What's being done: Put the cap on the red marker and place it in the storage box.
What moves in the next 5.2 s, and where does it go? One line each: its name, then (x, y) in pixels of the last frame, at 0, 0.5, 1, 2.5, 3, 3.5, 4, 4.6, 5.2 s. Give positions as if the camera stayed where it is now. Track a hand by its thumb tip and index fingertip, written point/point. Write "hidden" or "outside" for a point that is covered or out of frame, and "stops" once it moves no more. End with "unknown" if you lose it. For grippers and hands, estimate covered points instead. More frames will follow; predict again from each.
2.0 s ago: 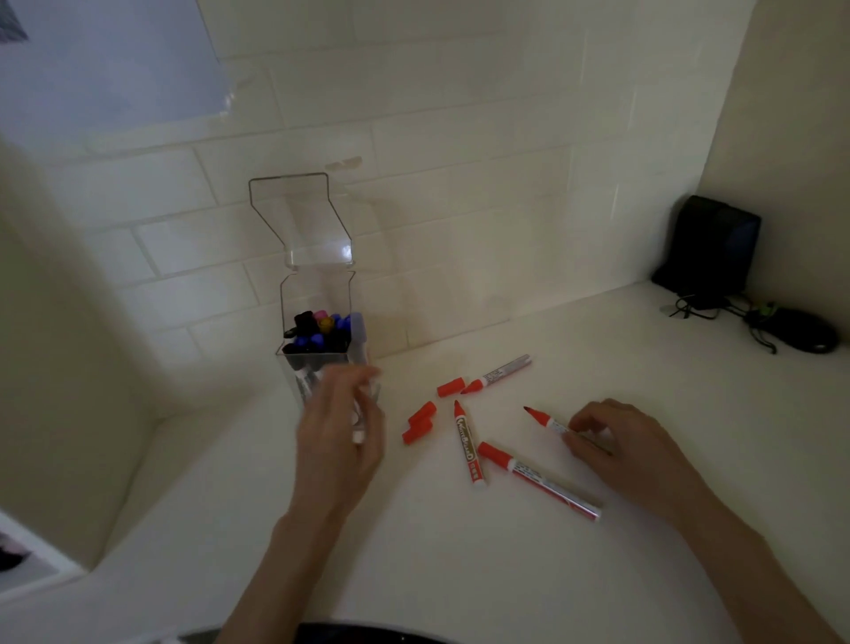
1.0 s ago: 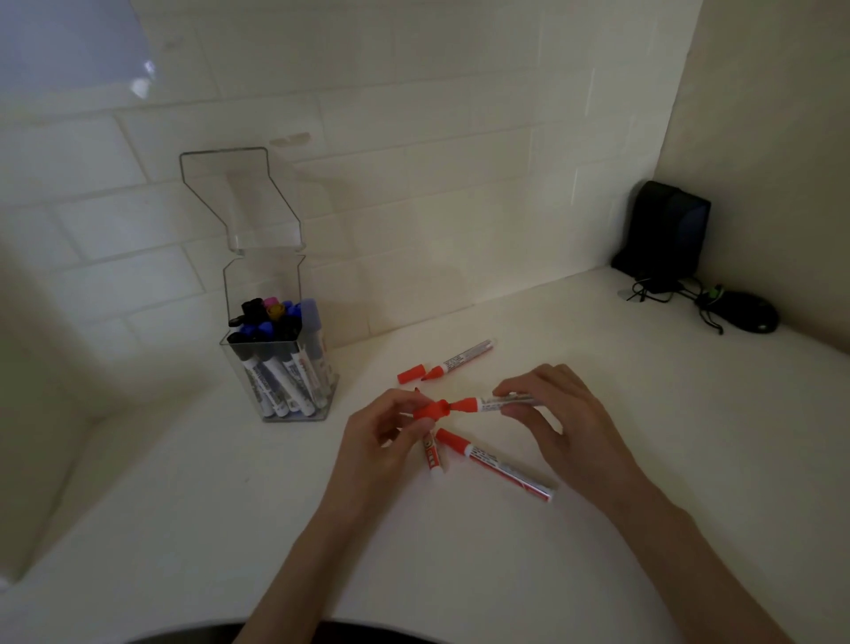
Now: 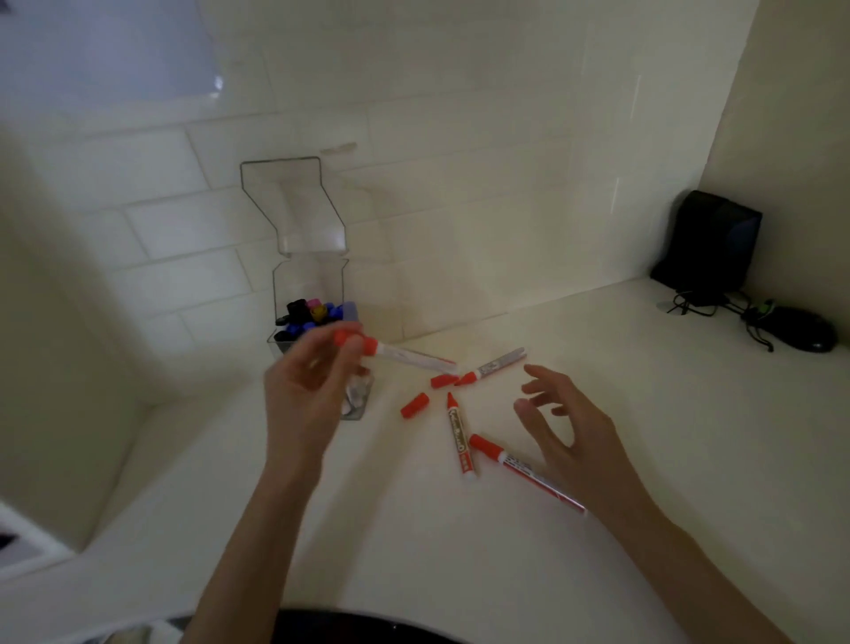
red whiteboard marker: (396, 353) (287, 282) (312, 266) (304, 264) (310, 272) (325, 268) (288, 272) (289, 279) (314, 271)
red marker cap: (356, 343) (260, 253) (289, 242) (287, 224) (290, 234) (318, 230) (261, 242) (254, 252) (303, 235)
left hand: (357, 344)/(360, 330) (259, 249)/(244, 240) (286, 237)/(274, 233) (313, 256)/(277, 206) (319, 266)/(279, 222) (339, 265)/(308, 212) (299, 259)/(240, 231) (295, 266)/(233, 239) (324, 275)/(291, 216)
right hand: (523, 405)/(526, 370) (525, 402)/(527, 376) (527, 402)/(526, 378) (530, 403)/(522, 385) stops

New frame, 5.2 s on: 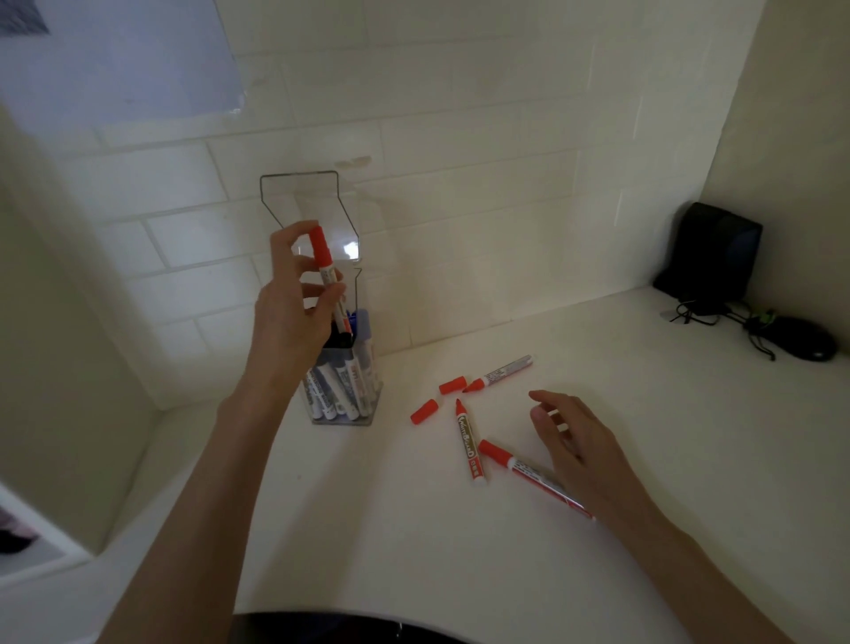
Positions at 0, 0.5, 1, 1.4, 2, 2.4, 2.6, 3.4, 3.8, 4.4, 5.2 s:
red whiteboard marker: (331, 280) (304, 285) (322, 274) (334, 278) (351, 285) (340, 292) (346, 288) (337, 288) stops
red whiteboard marker: (469, 441) (469, 441) (469, 441) (469, 441) (469, 441) (469, 441) (469, 441) (469, 441) (469, 441) (469, 441) (517, 412)
red whiteboard marker: (537, 479) (537, 479) (537, 479) (537, 479) (537, 479) (537, 479) (537, 479) (537, 479) (535, 475) (572, 440) (554, 441)
red marker cap: (320, 246) (265, 264) (300, 249) (324, 252) (348, 257) (334, 267) (343, 263) (330, 267) stops
red marker cap: (424, 412) (424, 412) (424, 412) (424, 412) (424, 412) (424, 412) (424, 412) (424, 412) (424, 412) (432, 410) (443, 410)
left hand: (339, 285)/(309, 227) (307, 281)/(255, 251) (324, 280)/(286, 238) (335, 278)/(315, 234) (358, 275)/(343, 244) (331, 266)/(329, 251) (333, 270)/(340, 245) (325, 284)/(306, 234) (444, 424)/(443, 418) (427, 415)/(421, 418) (434, 416)/(442, 407)
right hand: (542, 413)/(530, 398) (539, 412)/(527, 395) (542, 411)/(530, 396) (542, 412)/(531, 397) (543, 413)/(531, 397) (542, 412)/(530, 398) (542, 414)/(530, 399) (539, 417)/(528, 402) (521, 481)/(543, 472) (554, 441)/(554, 419) (560, 423)/(544, 414)

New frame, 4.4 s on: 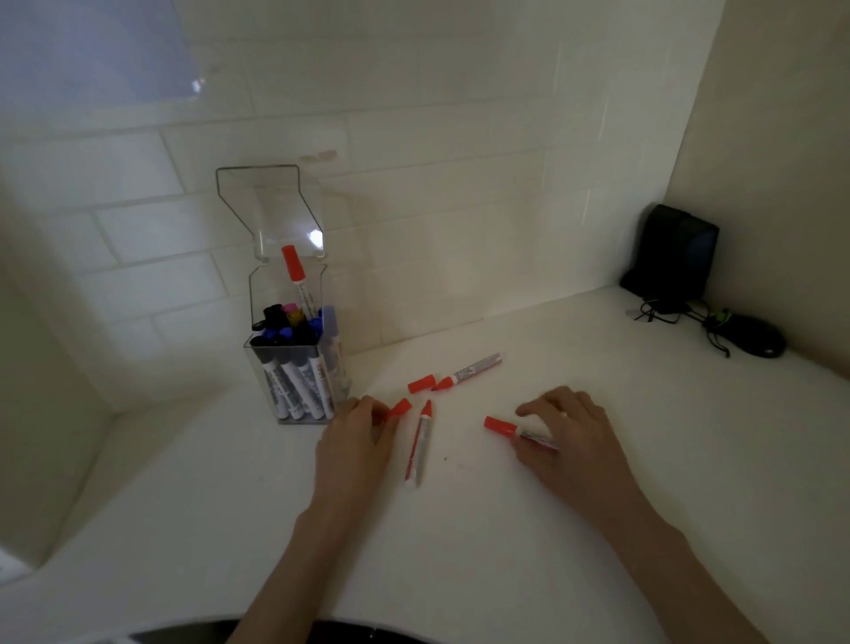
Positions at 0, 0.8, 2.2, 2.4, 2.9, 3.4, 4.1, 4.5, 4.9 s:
red whiteboard marker: (420, 444) (477, 410) (490, 444) (474, 441) stops
red whiteboard marker: (469, 372) (469, 372) (469, 372) (469, 372) (469, 372) (463, 369) (438, 389) (438, 395) (462, 405)
red whiteboard marker: (535, 437) (518, 438) (518, 438) (557, 394) (504, 413) (550, 426) stops
red marker cap: (398, 409) (409, 409) (455, 446) stops
red marker cap: (421, 384) (421, 384) (421, 384) (421, 381) (398, 394) (399, 388) (409, 394) (406, 399) (427, 405)
left hand: (394, 414)/(388, 417) (400, 415)/(408, 406) (407, 382)/(403, 366) (426, 379)/(416, 375) (403, 397)/(401, 388) (405, 391)/(405, 381) (409, 399)/(412, 389) (405, 403)/(412, 395) (408, 398)/(401, 365)
right hand: (518, 438)/(519, 417) (524, 420)/(508, 411) (518, 441)/(511, 420) (555, 402)/(551, 387) (502, 396)/(497, 388) (469, 374)/(461, 367) (447, 386)/(440, 383) (440, 392)/(433, 394) (459, 405)/(455, 399)

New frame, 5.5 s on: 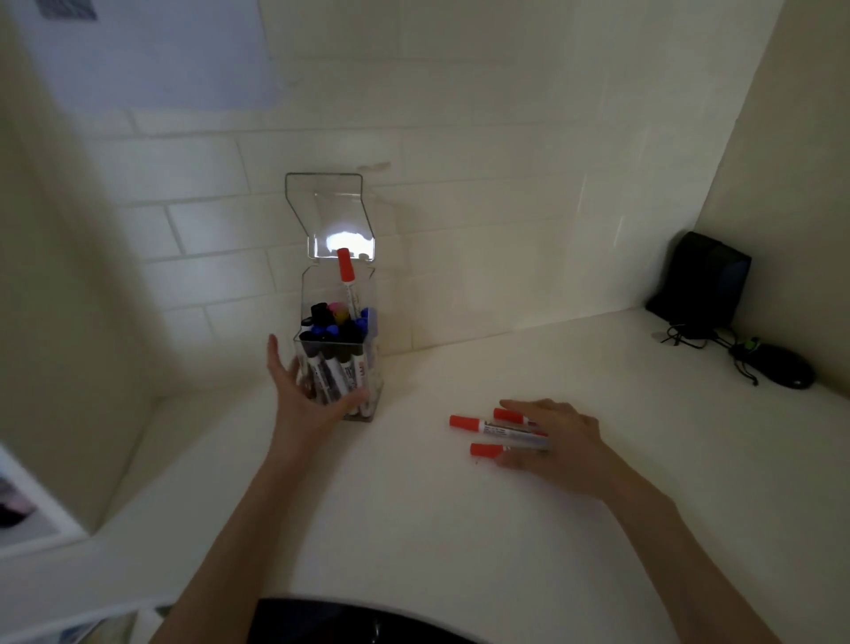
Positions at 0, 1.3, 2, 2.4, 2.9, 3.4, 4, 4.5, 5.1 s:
clear plastic marker box with hinged lid: (339, 357) (508, 411) (501, 408) (500, 410) (501, 410) (500, 410) (478, 400) (487, 408) (488, 408)
red whiteboard marker: (349, 284) (523, 338) (526, 335) (526, 335) (531, 327) (612, 269) (601, 360) (596, 400) hidden
red marker cap: (345, 264) (526, 313) (528, 311) (528, 311) (541, 291) (645, 211) (596, 339) (575, 393) hidden
left hand: (365, 397)/(280, 333) (538, 481)/(462, 398) (486, 231)/(485, 255) (481, 263)/(493, 280) (463, 309)/(500, 344) (460, 307)/(494, 340) (422, 307)/(461, 338) (445, 308)/(477, 342) (444, 308)/(478, 337)
right hand: (496, 456)/(502, 402) (558, 391)/(552, 366) (576, 334)/(571, 286) (525, 337)/(545, 311) (520, 294)/(547, 314) (624, 226)/(606, 229) (550, 413)/(548, 407) (585, 406)/(582, 382) (532, 426)/(543, 409)

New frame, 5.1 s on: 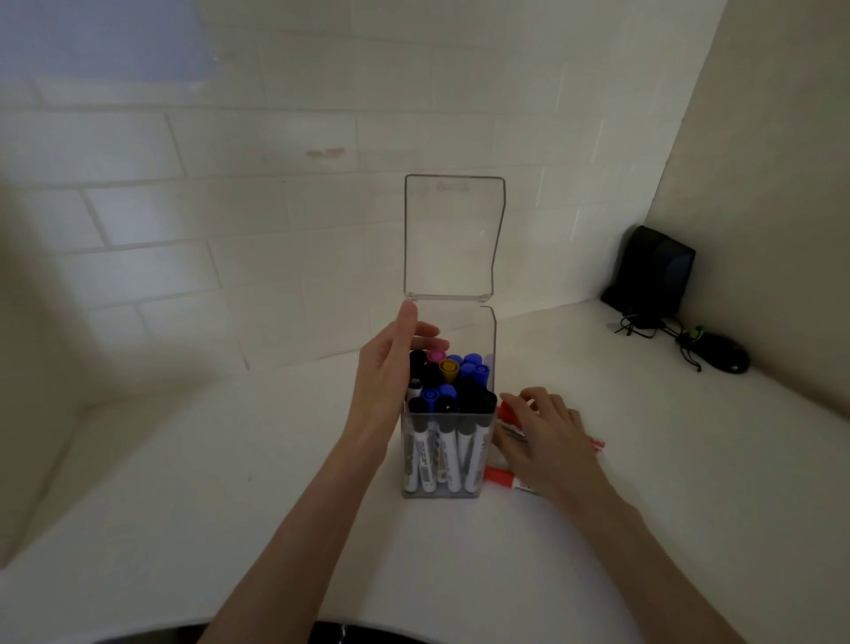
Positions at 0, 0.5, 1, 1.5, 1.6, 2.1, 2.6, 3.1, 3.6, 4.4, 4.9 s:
white marker with black cap: (479, 442) (479, 442) (479, 442) hidden hidden hidden hidden (477, 436) (476, 415) (483, 440) (483, 440)
left hand: (402, 302)/(438, 332) (403, 304)/(436, 330) (410, 313)/(438, 335) (441, 451)/(411, 347) (444, 459)/(412, 356) (457, 477)/(414, 363) (452, 475)/(413, 369) (455, 472)/(411, 362) (455, 469)/(409, 360) (454, 480)/(405, 362) (449, 473)/(410, 368)
right hand: (493, 421)/(504, 402) (496, 414)/(498, 403) (524, 368)/(518, 353) (409, 421)/(406, 367) (410, 425)/(408, 378) (404, 379)/(406, 376) (406, 390)/(407, 372) (470, 386)/(482, 392) (472, 373)/(477, 372) (442, 402)/(421, 392) (453, 401)/(458, 398)

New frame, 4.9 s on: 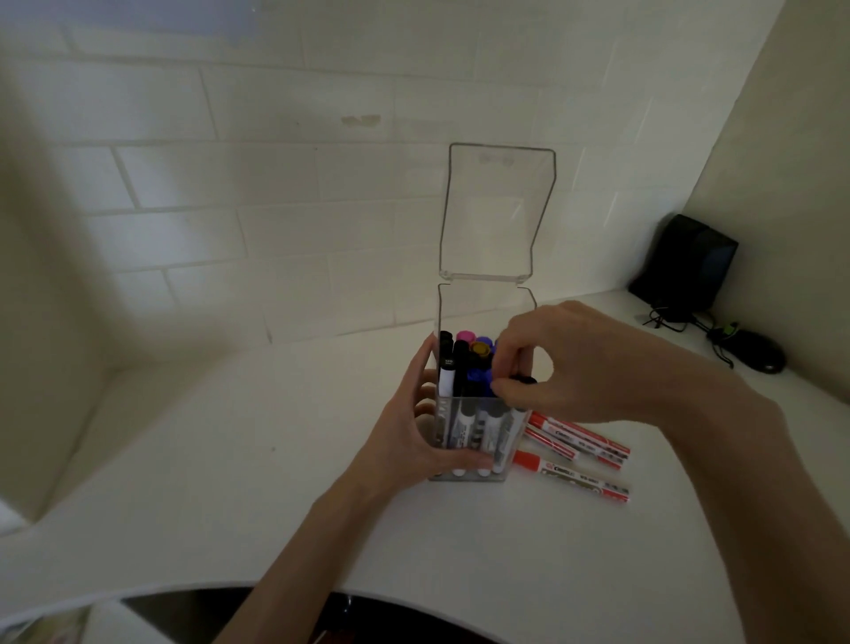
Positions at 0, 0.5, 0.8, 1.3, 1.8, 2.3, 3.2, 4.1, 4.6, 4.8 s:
red whiteboard marker: (572, 477) (572, 477) (572, 477) (574, 485) (542, 285) (452, 379) stops
red whiteboard marker: (547, 441) (547, 441) (547, 441) (547, 441) (547, 441) (543, 436) (536, 429) (526, 321) (506, 328) (495, 340)
red marker cap: (527, 461) (527, 461) (527, 461) (530, 452) (592, 236) (453, 360) (449, 371) stops
red marker cap: hidden hidden hidden hidden hidden hidden hidden (551, 277) (518, 279) (498, 286)
right hand: (490, 384)/(495, 381) (498, 356)/(466, 353) (568, 321)/(546, 330) (527, 460)/(528, 451) (572, 256)/(604, 213) (453, 347)/(449, 338) (520, 433)/(538, 440) (493, 360)/(506, 322) (487, 368)/(497, 336) (486, 377)/(486, 292)

